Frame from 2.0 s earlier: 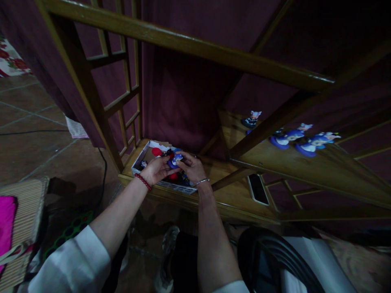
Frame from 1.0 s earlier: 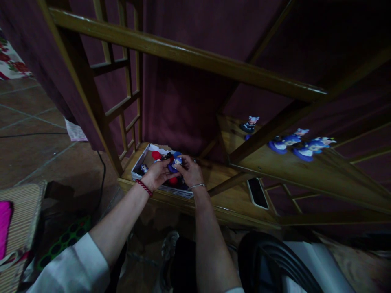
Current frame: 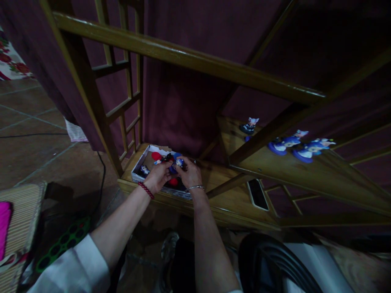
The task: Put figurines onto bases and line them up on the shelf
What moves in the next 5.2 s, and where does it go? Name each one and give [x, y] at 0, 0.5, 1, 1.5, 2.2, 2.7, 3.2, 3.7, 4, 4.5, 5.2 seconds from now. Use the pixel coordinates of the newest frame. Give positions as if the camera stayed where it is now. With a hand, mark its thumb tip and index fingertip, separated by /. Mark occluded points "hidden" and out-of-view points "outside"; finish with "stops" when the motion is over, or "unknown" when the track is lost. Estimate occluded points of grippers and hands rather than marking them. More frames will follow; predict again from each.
small white and blue figurine: [180, 163] [180, 162] [182, 163] [181, 162] [178, 162] [180, 163] [179, 162] [177, 169] [177, 178] [182, 192] [208, 205]
round purple figurine base: [173, 169] [173, 169] [174, 170] [173, 169] [172, 168] [174, 167] [173, 168] [173, 175] [172, 185] [176, 202] [201, 225]
left hand: [173, 163]/[175, 162] [174, 164]/[176, 163] [175, 164]/[178, 164] [172, 163]/[174, 162] [171, 163]/[174, 162] [171, 163]/[174, 162] [171, 164]/[173, 162] [171, 168]/[173, 167] [172, 177]/[175, 175] [176, 191]/[180, 191] [199, 207]/[210, 214]
right hand: [176, 166]/[176, 159] [177, 165]/[178, 160] [178, 164]/[180, 160] [178, 164]/[178, 159] [178, 165]/[179, 157] [181, 163]/[181, 157] [181, 165]/[179, 156] [179, 172]/[176, 163] [180, 181]/[175, 171] [185, 201]/[178, 185] [211, 217]/[204, 195]

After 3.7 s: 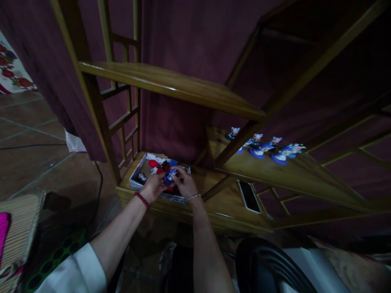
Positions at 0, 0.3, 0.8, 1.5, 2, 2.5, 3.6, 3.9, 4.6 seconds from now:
small white and blue figurine: [172, 174] [171, 182] [174, 192] [194, 199] [215, 202] [229, 205] [244, 212] stops
round purple figurine base: [168, 180] [167, 188] [169, 201] [188, 215] [205, 212] [219, 219] [234, 224] [233, 223] [242, 230]
left hand: [166, 174]/[168, 172] [167, 181]/[169, 180] [169, 192]/[172, 191] [186, 201]/[194, 205] [204, 198]/[215, 200] [217, 203]/[229, 206] [233, 209]/[241, 213] [230, 208]/[238, 211] [239, 233]/[252, 229]
right hand: [174, 177]/[170, 169] [174, 185]/[169, 176] [177, 199]/[171, 186] [196, 208]/[190, 191] [216, 210]/[211, 190] [228, 211]/[229, 195] [246, 220]/[237, 199] [248, 221]/[239, 200] [249, 218]/[244, 199]

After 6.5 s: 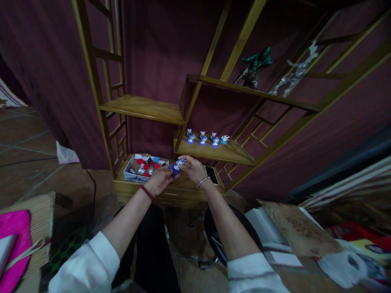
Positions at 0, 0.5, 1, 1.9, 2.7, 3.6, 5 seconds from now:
small white and blue figurine: [178, 164] [167, 163] [158, 164] [152, 164] [151, 166] [154, 166] [155, 168]
round purple figurine base: [175, 169] [164, 168] [155, 168] [149, 169] [148, 171] [151, 172] [152, 174]
left hand: [175, 171]/[177, 166] [164, 170]/[165, 166] [155, 171]/[154, 166] [150, 174]/[151, 167] [149, 169]/[150, 166] [149, 170]/[150, 167] [152, 172]/[152, 167]
right hand: [179, 166]/[178, 160] [169, 166]/[166, 160] [159, 168]/[155, 160] [152, 168]/[151, 161] [152, 168]/[150, 163] [156, 169]/[153, 163] [157, 170]/[151, 164]

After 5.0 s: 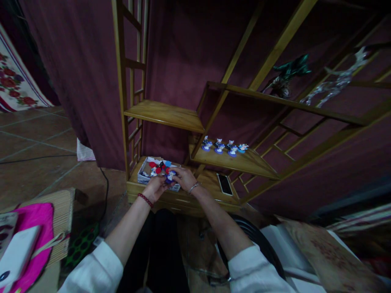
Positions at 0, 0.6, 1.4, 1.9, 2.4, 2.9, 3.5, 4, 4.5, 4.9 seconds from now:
small white and blue figurine: [171, 175] [172, 178] [180, 181] [179, 183] [184, 183] [190, 185] [194, 183] [194, 179] stops
round purple figurine base: [169, 181] [170, 183] [177, 186] [176, 188] [180, 188] [185, 192] [189, 189] [191, 184] stops
left hand: [168, 178]/[169, 174] [168, 178]/[170, 176] [176, 180]/[178, 179] [176, 181]/[178, 180] [181, 183]/[182, 181] [185, 186]/[186, 186] [188, 184]/[190, 182] [188, 183]/[191, 180] stops
right hand: [173, 177]/[167, 171] [174, 180]/[167, 174] [180, 185]/[174, 177] [181, 185]/[176, 178] [185, 186]/[181, 178] [189, 188]/[188, 182] [195, 187]/[192, 178] [196, 183]/[193, 174] [195, 181]/[191, 172] [194, 182]/[188, 173]

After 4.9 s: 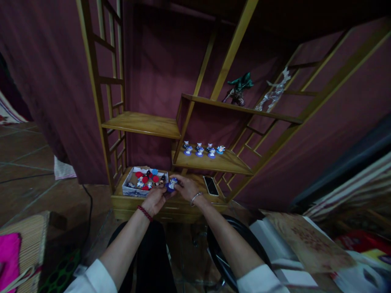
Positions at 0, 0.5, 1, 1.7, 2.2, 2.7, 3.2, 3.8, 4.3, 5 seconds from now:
round purple figurine base: [170, 188] [173, 191] [171, 192] [168, 193] [168, 193] [168, 193] [168, 195] [167, 196] [166, 195] [164, 191]
right hand: [176, 187]/[170, 178] [177, 189]/[170, 181] [176, 191]/[169, 183] [172, 192]/[169, 185] [172, 192]/[172, 185] [172, 192]/[169, 184] [173, 194]/[168, 185] [169, 194]/[167, 188] [167, 192]/[168, 188] [171, 189]/[167, 180]

